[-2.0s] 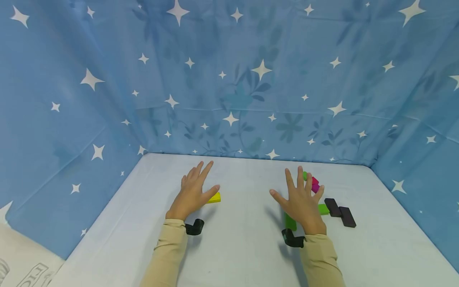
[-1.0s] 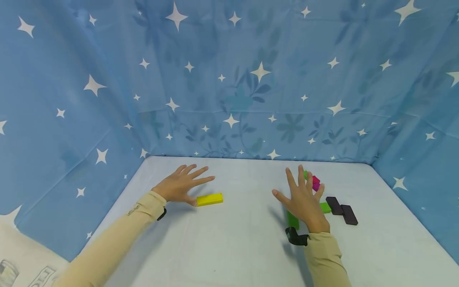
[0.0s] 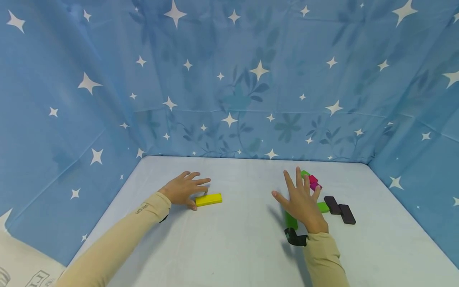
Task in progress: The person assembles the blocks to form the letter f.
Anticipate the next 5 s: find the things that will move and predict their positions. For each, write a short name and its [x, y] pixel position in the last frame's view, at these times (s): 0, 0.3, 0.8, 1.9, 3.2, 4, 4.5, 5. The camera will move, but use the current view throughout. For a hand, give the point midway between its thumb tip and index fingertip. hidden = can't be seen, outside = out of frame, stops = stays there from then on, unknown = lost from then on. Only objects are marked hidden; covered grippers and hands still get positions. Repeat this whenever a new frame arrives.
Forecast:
long yellow block: [209, 199] [209, 200] [209, 203] [213, 206] [221, 205] [239, 216] [244, 225] [246, 227]
left hand: [205, 202] [201, 205] [200, 211] [216, 206] [227, 206] [244, 218] [250, 227] [252, 229]

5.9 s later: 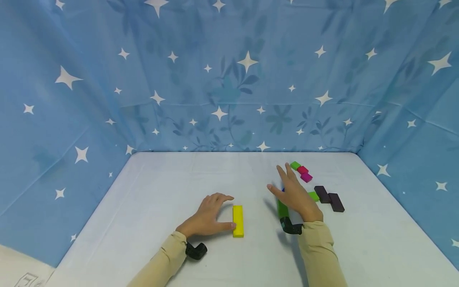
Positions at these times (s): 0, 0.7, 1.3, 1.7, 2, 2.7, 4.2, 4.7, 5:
dark brown block: [336, 203] [336, 203] [336, 203] [336, 203] [336, 201] [336, 202] [308, 194] [272, 209] [260, 217]
right hand: [277, 177] [293, 171] [337, 184] [340, 197] [340, 201] [340, 202] [309, 193] [271, 211] [258, 221]

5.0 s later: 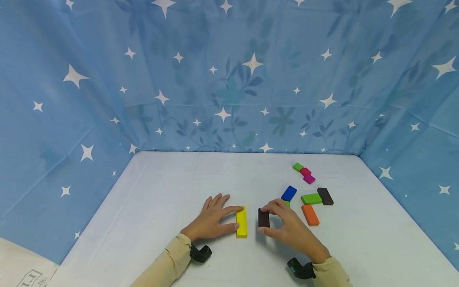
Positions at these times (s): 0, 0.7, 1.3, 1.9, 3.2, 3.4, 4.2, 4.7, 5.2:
dark brown block: [264, 218] [244, 244] [243, 247] stops
right hand: [262, 222] [243, 248] [243, 250] [243, 247] [279, 208] [291, 202] [333, 193] [333, 192] [328, 193]

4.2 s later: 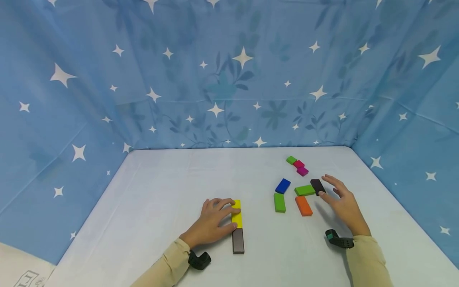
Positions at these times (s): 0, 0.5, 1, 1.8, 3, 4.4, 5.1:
dark brown block: [318, 187] [318, 187] [318, 187] [321, 191] [321, 180] [246, 181] [238, 191]
right hand: [325, 184] [325, 183] [320, 185] [320, 192] [322, 179] [246, 183] [241, 189]

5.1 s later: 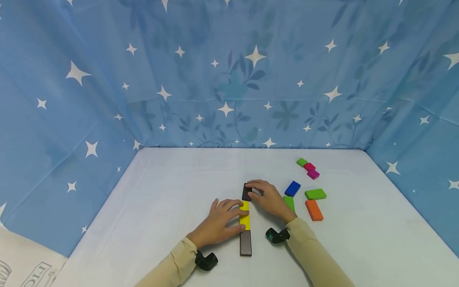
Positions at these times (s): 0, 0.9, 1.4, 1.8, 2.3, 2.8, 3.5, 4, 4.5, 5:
right hand: [250, 191] [247, 193] [247, 193] [250, 190] [266, 181] [301, 174] [329, 188] [324, 197] [323, 198] [316, 190]

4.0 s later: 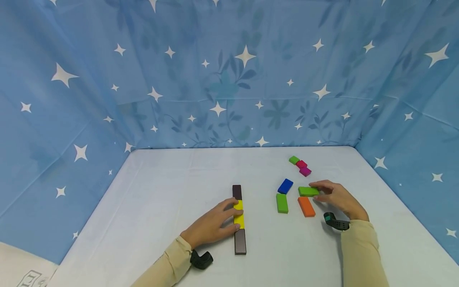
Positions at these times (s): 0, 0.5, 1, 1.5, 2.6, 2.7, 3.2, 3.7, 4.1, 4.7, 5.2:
green block: [308, 191] [308, 190] [302, 184] [277, 176] [228, 181] [228, 181] [222, 185] [222, 188] stops
right hand: [315, 193] [315, 194] [308, 187] [283, 177] [233, 183] [233, 183] [228, 186] [228, 190] [228, 190] [230, 191] [230, 186]

